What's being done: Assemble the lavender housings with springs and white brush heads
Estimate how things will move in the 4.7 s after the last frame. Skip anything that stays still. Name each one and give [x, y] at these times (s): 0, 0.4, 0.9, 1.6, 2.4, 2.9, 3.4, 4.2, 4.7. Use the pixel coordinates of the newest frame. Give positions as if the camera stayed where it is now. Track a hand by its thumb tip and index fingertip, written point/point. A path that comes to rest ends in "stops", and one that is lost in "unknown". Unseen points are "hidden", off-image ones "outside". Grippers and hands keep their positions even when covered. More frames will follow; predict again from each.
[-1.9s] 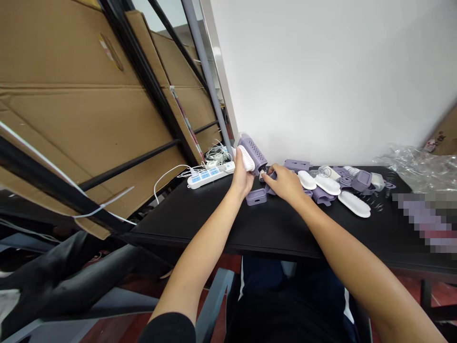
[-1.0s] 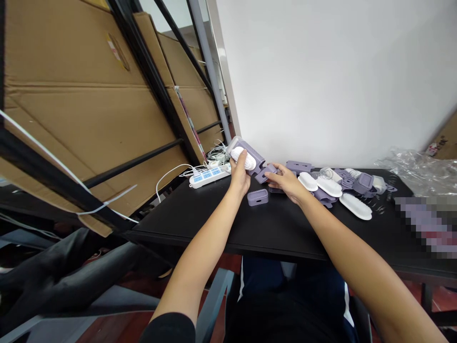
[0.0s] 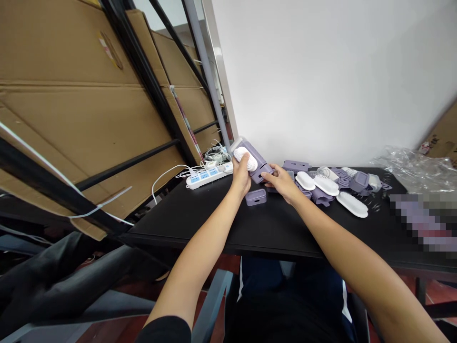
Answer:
lavender housing with white brush head: [249, 158] [252, 160] [240, 173] [232, 182] [228, 184] stops
lavender slotted housing: [272, 189] [272, 189] [272, 189] [272, 189] [272, 189] [272, 189] [271, 177] [255, 154] [259, 156]
small white insert: hidden hidden [263, 175] [263, 175] [261, 174] [278, 165] [273, 174] [275, 162] [275, 165]
right hand: [261, 174]/[262, 166] [262, 169]/[264, 163] [267, 167]/[264, 170] [276, 169]/[271, 168] [274, 188]/[270, 180] [274, 165]/[277, 164] [269, 172]/[272, 173] [277, 156]/[276, 159] [276, 158]/[275, 164]

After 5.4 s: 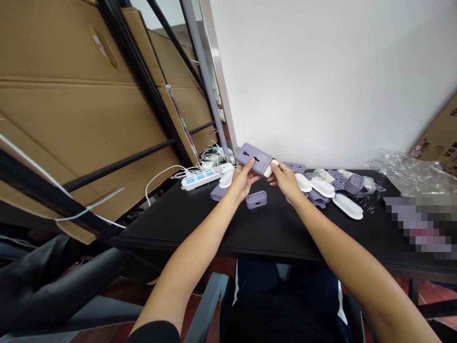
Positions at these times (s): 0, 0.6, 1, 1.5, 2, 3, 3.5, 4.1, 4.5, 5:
lavender slotted housing: [254, 158] [254, 157] [238, 158] [240, 158] [241, 159] [249, 158] [253, 158] stops
small white insert: [271, 169] [270, 167] [255, 161] [257, 162] [258, 163] [266, 166] [269, 167] stops
translucent end cap: [287, 179] [287, 179] [287, 179] [286, 178] [262, 186] [271, 168] stops
left hand: [255, 158]/[254, 159] [254, 158]/[253, 158] [238, 155]/[239, 156] [240, 156]/[240, 157] [242, 156]/[242, 157] [251, 158]/[247, 156] [254, 159]/[249, 157] [254, 158]/[248, 156] [254, 159]/[251, 159] [256, 160]/[253, 157]
right hand: [271, 162]/[268, 168] [273, 161]/[267, 162] [252, 203]/[251, 192] [282, 182]/[287, 178] [262, 185]/[268, 184] [275, 163]/[278, 164] stops

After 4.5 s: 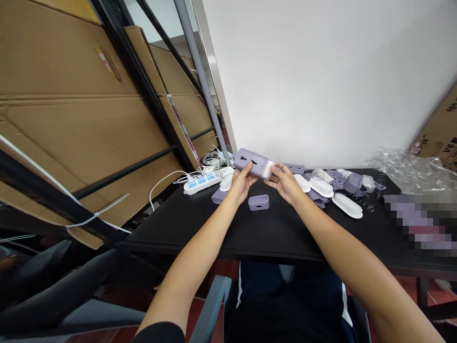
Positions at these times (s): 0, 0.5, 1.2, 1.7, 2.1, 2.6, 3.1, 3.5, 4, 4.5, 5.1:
lavender slotted housing: [252, 162] [253, 161] [243, 164] [242, 164] [236, 167] [244, 165] [257, 169] [262, 173] [262, 174] [266, 176] [267, 177]
small white insert: [268, 170] [269, 169] [248, 180] [246, 174] [243, 176] [250, 179] hidden hidden hidden hidden hidden
translucent end cap: [270, 171] [271, 170] [249, 181] [246, 176] [244, 177] [251, 180] [258, 188] [261, 192] [261, 193] [264, 195] [263, 196]
white oval brush head: [302, 183] [302, 183] [302, 183] [285, 185] [275, 168] [271, 171] [266, 173] [270, 167] [268, 169] [269, 172] [269, 174]
left hand: [253, 162]/[250, 162] [255, 163]/[252, 160] [240, 159]/[240, 160] [230, 164]/[244, 159] [223, 161]/[237, 158] [233, 160]/[247, 161] [253, 160]/[262, 160] [259, 163]/[267, 163] [260, 163]/[268, 161] [263, 164]/[274, 165] [266, 165]/[275, 167]
right hand: [270, 166]/[274, 164] [271, 164]/[274, 163] [276, 176]/[279, 175] [291, 188]/[285, 183] [277, 161]/[273, 161] [276, 164]/[272, 165] [267, 167]/[266, 163] [273, 161]/[274, 157] [271, 165]/[272, 157] [276, 163]/[274, 158] [278, 164]/[275, 161]

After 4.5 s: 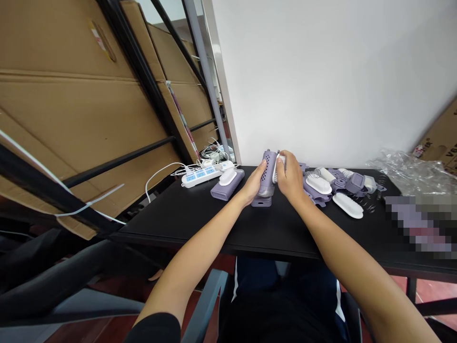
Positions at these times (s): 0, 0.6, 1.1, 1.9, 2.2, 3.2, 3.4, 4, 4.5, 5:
left hand: [266, 159]/[276, 162] [269, 161]/[277, 163] [265, 155]/[276, 156] [273, 163]/[279, 156] [276, 164]/[280, 157] [262, 156]/[271, 156] [262, 156]/[272, 156] [264, 156]/[272, 158] [262, 155]/[271, 155] [261, 155]/[269, 155]
right hand: [279, 159]/[277, 154] [281, 160]/[278, 157] [278, 160]/[277, 152] [285, 154]/[284, 160] [289, 156]/[286, 161] [270, 161]/[275, 155] [270, 164]/[275, 153] [271, 165]/[277, 155] [270, 166]/[273, 154] [272, 162]/[272, 151]

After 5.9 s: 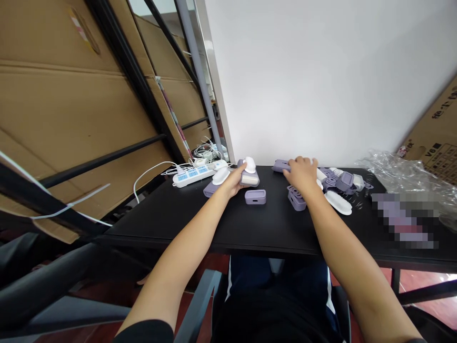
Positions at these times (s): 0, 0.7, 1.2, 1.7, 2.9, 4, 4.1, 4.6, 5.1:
lavender slotted housing: [248, 173] [253, 178] [256, 183] stops
metal coil spring: hidden hidden [274, 155] [288, 148] [273, 168] [278, 163] [278, 163] [277, 161] [275, 158]
small lavender spring plate: hidden [293, 179] [276, 173] [255, 173] [256, 168] [258, 167] [259, 167] [260, 168] [263, 170]
left hand: [247, 160]/[250, 167] [246, 170]/[248, 167] [263, 168]/[265, 163] [259, 162]/[261, 161] [254, 165]/[259, 159] [260, 171]/[265, 163] [262, 171]/[266, 164] [261, 172]/[261, 159] [263, 173]/[265, 163]
right hand: [284, 170]/[288, 167] [295, 183]/[295, 182] [276, 166]/[275, 174] [276, 152]/[273, 165] [263, 169]/[264, 170] [265, 164]/[267, 167] [265, 164]/[267, 167] [263, 169]/[263, 164] [264, 173]/[261, 166]

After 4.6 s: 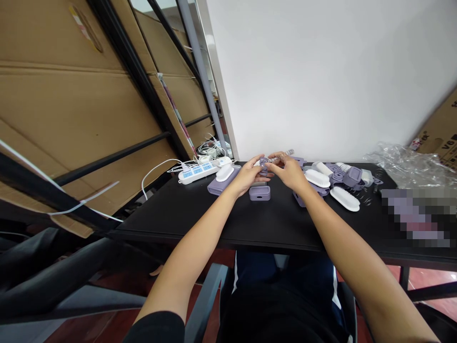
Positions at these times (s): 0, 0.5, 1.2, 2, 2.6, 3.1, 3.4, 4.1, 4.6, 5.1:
lavender slotted housing: [260, 181] [260, 181] [260, 181] [261, 175] [260, 173] [261, 159] [260, 159] [261, 176] stops
lavender oblong cap: [260, 193] [260, 193] [260, 193] [260, 193] [260, 193] [260, 193] [260, 193] [264, 191] [252, 162] [252, 163]
metal coil spring: [281, 156] [279, 153] [282, 167] [268, 143] [290, 160] [292, 154] [294, 143] [281, 152] [271, 159] [269, 160]
small lavender spring plate: [264, 164] [267, 166] [266, 169] [275, 165] [300, 162] [319, 155] [317, 156] [298, 156] [283, 160] [288, 157]
left hand: [265, 168]/[265, 155] [267, 169]/[269, 159] [265, 166]/[268, 155] [262, 160]/[265, 159] [262, 180]/[253, 159] [257, 173]/[254, 145] [257, 173]/[255, 148] [271, 196]/[274, 184] [248, 149]/[256, 148] [247, 151]/[255, 149]
right hand: [267, 165]/[267, 160] [268, 169]/[265, 162] [269, 172]/[265, 164] [279, 158]/[281, 161] [300, 149]/[304, 151] [320, 141]/[313, 146] [317, 142]/[316, 145] [294, 146]/[298, 148] [286, 149]/[288, 155] [277, 151]/[282, 157]

